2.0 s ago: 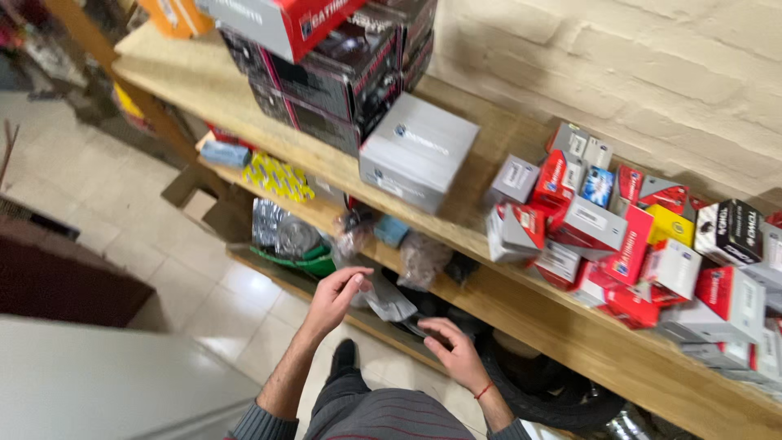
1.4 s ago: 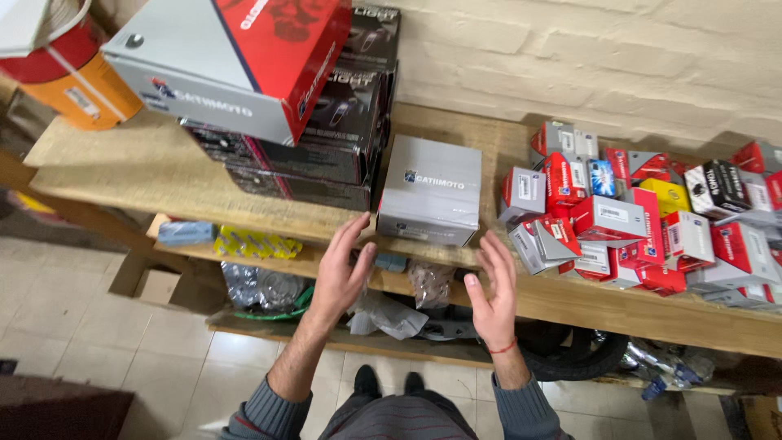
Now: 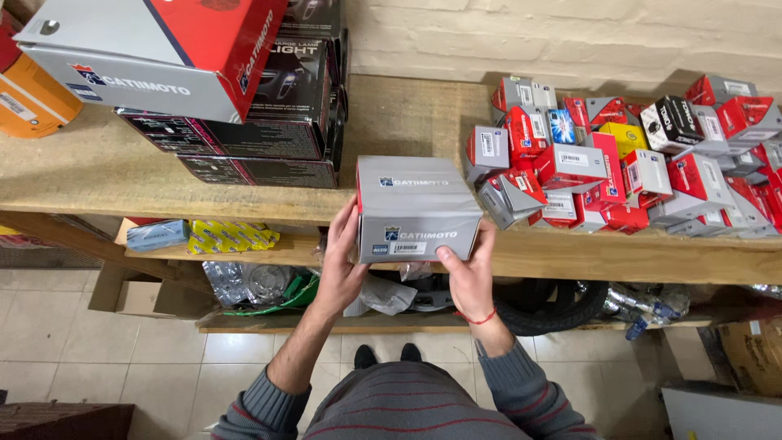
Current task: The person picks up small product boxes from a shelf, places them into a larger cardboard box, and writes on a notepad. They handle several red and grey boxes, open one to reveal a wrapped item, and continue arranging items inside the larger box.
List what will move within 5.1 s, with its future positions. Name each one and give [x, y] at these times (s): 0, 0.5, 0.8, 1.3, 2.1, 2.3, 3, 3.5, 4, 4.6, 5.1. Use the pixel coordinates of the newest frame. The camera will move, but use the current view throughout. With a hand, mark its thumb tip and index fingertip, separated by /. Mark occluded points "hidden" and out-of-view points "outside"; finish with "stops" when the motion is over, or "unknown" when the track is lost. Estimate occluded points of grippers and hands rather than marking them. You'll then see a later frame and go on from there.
grey and red Catimoto box: [417, 210] [435, 230] [451, 264] [552, 346] outside outside outside outside outside outside outside
left hand: [380, 250]/[357, 203] [393, 267]/[357, 211] [409, 293]/[369, 228] [506, 360]/[499, 303] outside outside outside outside outside outside outside
right hand: [438, 248]/[469, 222] [464, 269]/[498, 225] [482, 311]/[517, 264] [577, 400]/[609, 360] outside outside outside outside outside outside outside

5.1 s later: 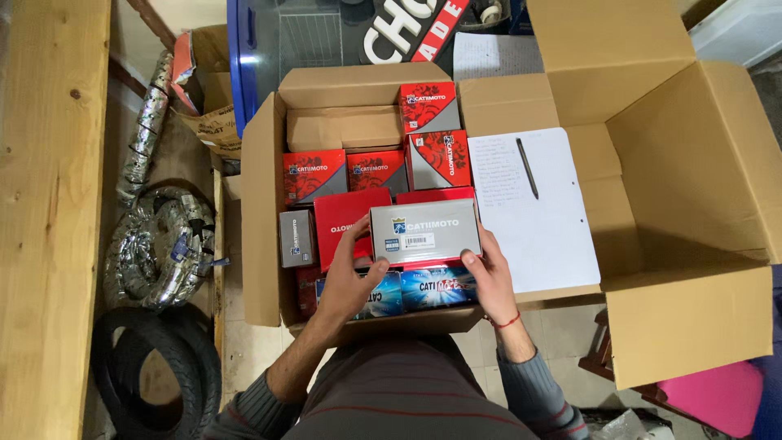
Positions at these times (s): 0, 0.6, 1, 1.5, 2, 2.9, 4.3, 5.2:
grey and red Catimoto box: [424, 232] [427, 219] [427, 221] [431, 221] [428, 216] [428, 231] [440, 221] [399, 226]
left hand: [390, 260]/[369, 218] [395, 244]/[376, 208] [395, 249]/[377, 214] [392, 249]/[372, 206] [396, 253]/[373, 204] [388, 230]/[381, 215] [403, 250]/[386, 197] [373, 236]/[361, 214]
right hand: [463, 251]/[471, 218] [466, 243]/[477, 206] [466, 244]/[475, 208] [468, 240]/[477, 201] [464, 244]/[479, 199] [459, 241]/[467, 213] [458, 238]/[469, 200] [451, 259]/[448, 220]

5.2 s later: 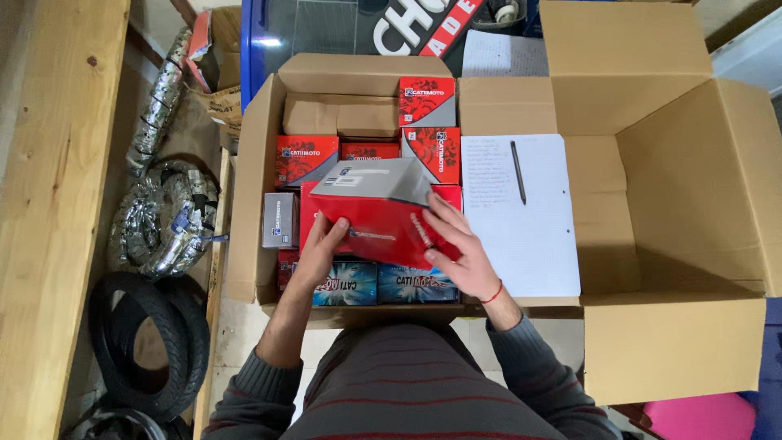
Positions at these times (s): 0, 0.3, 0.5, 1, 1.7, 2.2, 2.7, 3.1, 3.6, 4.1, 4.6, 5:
grey and red Catimoto box: [375, 213] [371, 213] [372, 214] [384, 208] [396, 211] [395, 213] [396, 214] [400, 214] [411, 212] [420, 209] [415, 204] [408, 205]
left hand: [349, 220]/[342, 198] [340, 220]/[331, 197] [344, 221]/[335, 198] [377, 226]/[337, 186] [359, 209]/[332, 163] [358, 234]/[335, 168] [350, 246]/[341, 166] [354, 254]/[349, 172] [383, 241]/[350, 168] [422, 249]/[374, 174] [407, 241]/[366, 173] [366, 243]/[359, 177]
right hand: [422, 250]/[422, 210] [409, 258]/[412, 202] [402, 272]/[413, 205] [392, 258]/[419, 199] [425, 225]/[443, 182] [420, 237]/[436, 202] [418, 243]/[437, 205] [430, 242]/[445, 201] [447, 225]/[454, 190] [448, 232]/[452, 199] [439, 228]/[458, 187] [444, 220]/[446, 207]

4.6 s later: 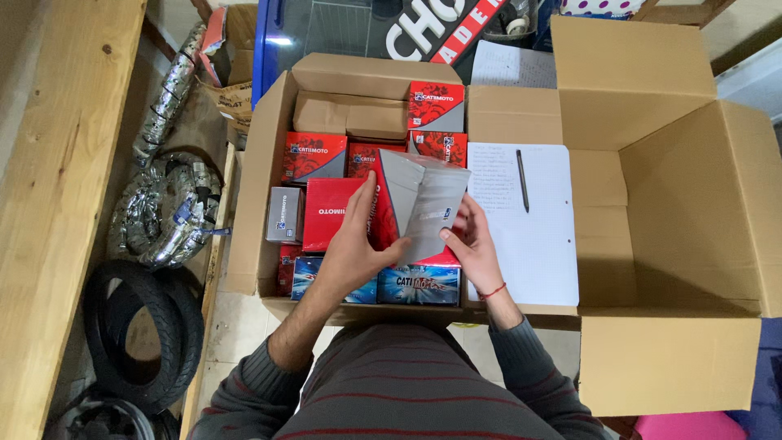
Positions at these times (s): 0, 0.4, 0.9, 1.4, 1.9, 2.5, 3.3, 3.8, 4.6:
grey and red Catimoto box: [419, 207] [412, 208] [422, 209] [401, 204] [397, 202] [386, 201] [389, 195] [389, 197] [392, 185]
left hand: [410, 242]/[373, 172] [369, 241]/[366, 177] [355, 225]/[366, 194] [361, 228]/[354, 212] [357, 216]/[354, 179] [357, 196]/[353, 169] [368, 221]/[352, 194] [372, 231]/[374, 210] [383, 228]/[391, 185]
right hand: [441, 233]/[462, 193] [446, 225]/[449, 212] [454, 245]/[462, 205] [434, 247]/[453, 213] [427, 248]/[446, 211] [410, 263]/[436, 204] [411, 255]/[423, 214] [417, 251]/[427, 220] [420, 238]/[433, 203]

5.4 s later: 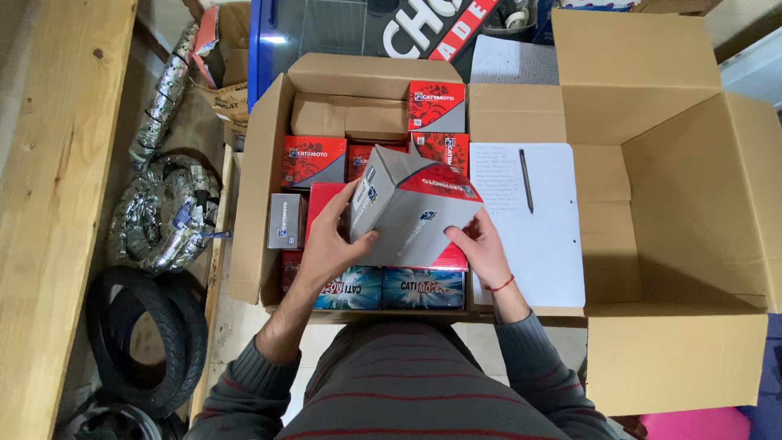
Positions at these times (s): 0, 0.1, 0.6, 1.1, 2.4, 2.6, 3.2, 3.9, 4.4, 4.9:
left hand: [380, 235]/[360, 177] [380, 245]/[366, 180] [341, 224]/[361, 183] [371, 247]/[378, 199] [396, 244]/[368, 181] [396, 246]/[369, 187] [391, 243]/[378, 198] [373, 223]/[372, 211] [367, 220]/[366, 221] [371, 228]/[376, 224]
right hand: [444, 230]/[454, 202] [446, 240]/[449, 212] [435, 253]/[471, 204] [429, 246]/[455, 211] [431, 251]/[438, 226] [425, 253]/[431, 230] [427, 253]/[446, 222] [452, 237]/[474, 207] [447, 248]/[462, 221] [450, 256]/[456, 232]

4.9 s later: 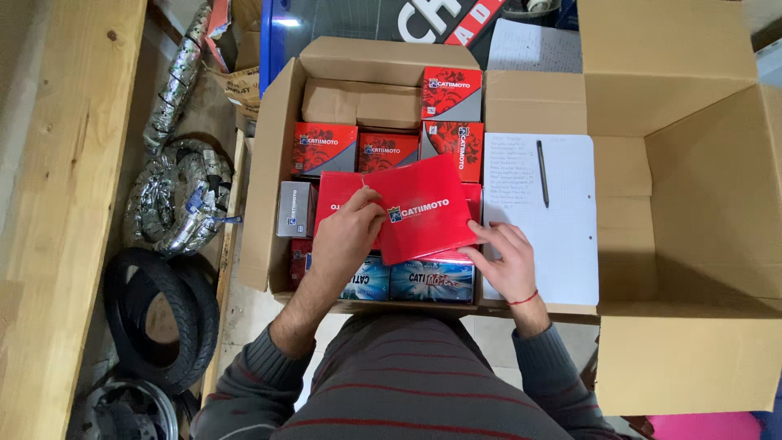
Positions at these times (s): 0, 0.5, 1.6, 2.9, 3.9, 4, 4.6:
left hand: [383, 218]/[387, 214] [382, 212]/[384, 210] [382, 210]/[385, 206] [348, 214]/[350, 210] [364, 212]/[359, 192] [382, 233]/[370, 195] [357, 224]/[369, 202]

